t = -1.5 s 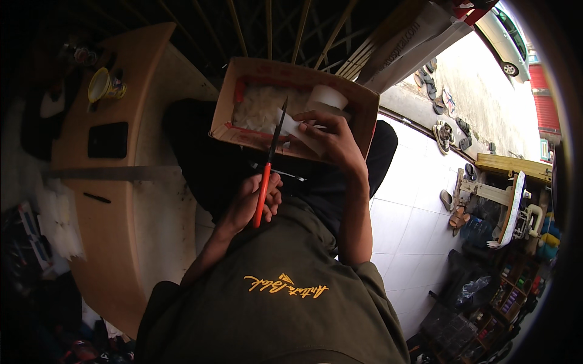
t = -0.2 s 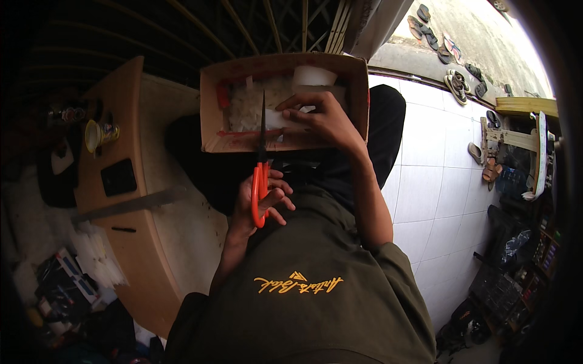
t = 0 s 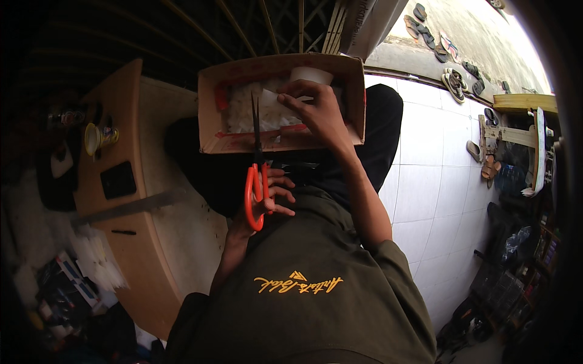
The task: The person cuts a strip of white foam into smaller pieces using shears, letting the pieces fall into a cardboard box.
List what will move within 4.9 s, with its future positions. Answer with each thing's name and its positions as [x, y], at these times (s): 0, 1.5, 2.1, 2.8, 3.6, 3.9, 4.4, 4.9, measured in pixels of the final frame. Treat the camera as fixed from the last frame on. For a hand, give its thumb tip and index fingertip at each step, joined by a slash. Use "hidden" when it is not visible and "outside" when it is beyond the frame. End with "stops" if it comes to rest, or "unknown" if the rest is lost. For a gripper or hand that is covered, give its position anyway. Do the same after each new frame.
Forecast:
white foam strip: [273, 98] [271, 128] [268, 94] [270, 116] [266, 116] [265, 116] [264, 113] [265, 109]
left hand: [264, 198]/[282, 169] [265, 171]/[274, 186] [254, 187]/[279, 179] [266, 171]/[273, 192] [265, 186]/[279, 173] [269, 177]/[279, 180] [262, 193]/[282, 172] [263, 177]/[279, 180]
right hand: [284, 97]/[284, 91] [265, 122]/[267, 115] [272, 97]/[271, 91] [273, 116]/[273, 111] [268, 120]/[263, 109] [270, 115]/[271, 109] stops

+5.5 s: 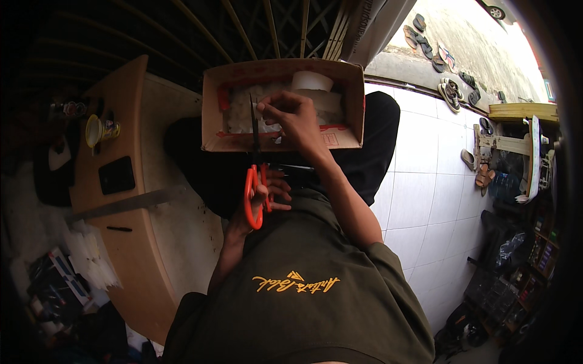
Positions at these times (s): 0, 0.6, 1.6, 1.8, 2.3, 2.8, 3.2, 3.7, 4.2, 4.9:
long white foam strip: [312, 82] [312, 82] [312, 82] [301, 83] [307, 97] [306, 111] [295, 105] [309, 91] [304, 104] [277, 111]
left hand: [261, 190]/[281, 172] [261, 180]/[280, 172] [252, 186]/[282, 175] [254, 184]/[280, 172] [260, 178]/[281, 175] [262, 176]/[281, 175] [264, 173]/[281, 176] [264, 174]/[281, 174] [259, 181]/[280, 175] [251, 175]/[272, 166]
right hand: [262, 107]/[265, 107] [265, 110]/[264, 108] [287, 116]/[283, 109] [315, 87]/[315, 74] [326, 82]/[321, 69] [308, 102]/[316, 102] [313, 110]/[319, 106] [309, 111]/[307, 109] [303, 102]/[306, 99] [279, 103]/[281, 101]

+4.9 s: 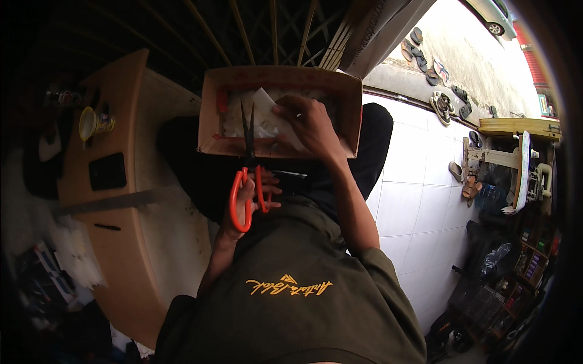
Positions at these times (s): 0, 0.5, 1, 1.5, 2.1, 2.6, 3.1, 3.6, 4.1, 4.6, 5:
long white foam strip: [275, 116] [275, 133] [280, 137] [279, 129] [274, 134] [275, 137] [274, 136] [275, 129] [271, 128] [273, 134] [272, 128]
left hand: [245, 179]/[266, 171] [238, 179]/[264, 172] [256, 173]/[258, 187] [240, 192]/[268, 172] [245, 184]/[264, 172] [249, 184]/[262, 176] [230, 178]/[267, 177] [226, 191]/[273, 173] [237, 189]/[269, 174] [253, 172]/[263, 188] [234, 187]/[273, 175]
right hand: [277, 109]/[279, 106] [271, 123]/[269, 117] [274, 126]/[270, 120] [279, 111]/[274, 104] [271, 124]/[264, 118] [271, 125]/[265, 120] [272, 127]/[268, 120] [277, 113]/[274, 107] [270, 116]/[268, 110] [268, 123]/[266, 116] [276, 107]/[276, 103]

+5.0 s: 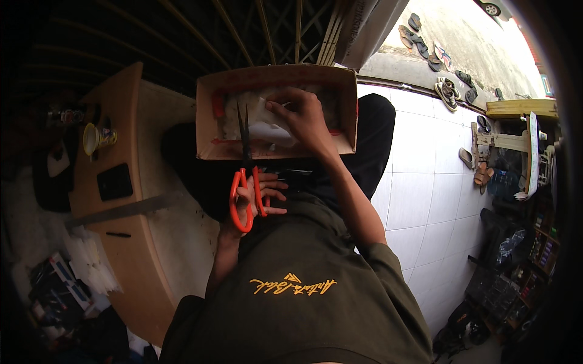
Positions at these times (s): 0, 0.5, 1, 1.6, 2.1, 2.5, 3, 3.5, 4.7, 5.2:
long white foam strip: [270, 128] [265, 135] [268, 131] [262, 135] [266, 133] [266, 133] [267, 136] [257, 121] [266, 134] [257, 128]
left hand: [234, 190]/[275, 174] [242, 180]/[272, 175] [254, 172]/[267, 188] [246, 185]/[274, 176] [263, 180]/[266, 194] [249, 187]/[274, 178] [256, 174]/[269, 190] [248, 185]/[273, 177] [261, 175]/[265, 200] [248, 191]/[271, 179]
right hand: [271, 106]/[271, 102] [257, 124]/[255, 118] [266, 124]/[265, 115] [255, 127]/[255, 119] [263, 126]/[262, 117] [265, 123]/[263, 118] [265, 125]/[261, 120] [253, 102]/[257, 99] [261, 124]/[259, 116] [252, 118]/[255, 111]

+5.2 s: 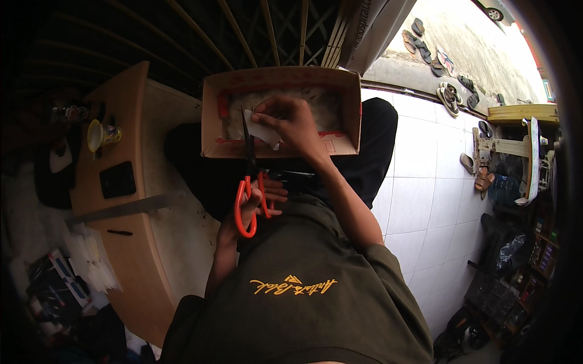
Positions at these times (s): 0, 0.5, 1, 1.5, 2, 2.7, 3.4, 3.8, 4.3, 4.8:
long white foam strip: [261, 129] [262, 134] [268, 125] [261, 134] [266, 136] [258, 117] [258, 128] [264, 131] [267, 132] [269, 132]
left hand: [252, 191]/[274, 180] [263, 181]/[274, 189] [250, 182]/[274, 192] [248, 193]/[274, 184] [258, 174]/[264, 202] [240, 184]/[273, 182] [249, 195]/[263, 178] [237, 192]/[259, 175] [236, 180]/[258, 176] [237, 177]/[257, 178]
right hand: [257, 119]/[260, 112] [263, 128]/[263, 119] [270, 114]/[273, 107] [254, 127]/[253, 115] [261, 127]/[260, 117] [264, 118]/[259, 101] [263, 121]/[259, 111] [264, 122]/[263, 115] stops

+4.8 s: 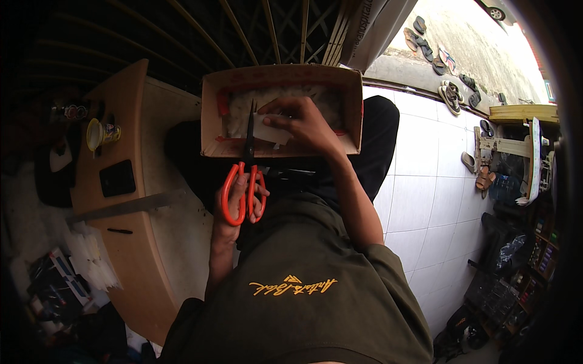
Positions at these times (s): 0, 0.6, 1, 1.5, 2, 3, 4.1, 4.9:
long white foam strip: [270, 130] [272, 130] [268, 115] [263, 131] [268, 131] [263, 129] [270, 126] [264, 129]
left hand: [238, 175]/[258, 176] [237, 181]/[257, 173] [223, 202]/[260, 171] [242, 196]/[260, 172] [256, 182]/[261, 186] [241, 205]/[268, 177] [246, 194]/[270, 179] [249, 190]/[267, 179]
right hand: [268, 121]/[265, 113] [271, 121]/[266, 113] [272, 109]/[272, 101] [264, 124]/[261, 115] [268, 124]/[268, 114] [262, 118]/[264, 110] [271, 114]/[270, 107] [263, 127]/[254, 110]

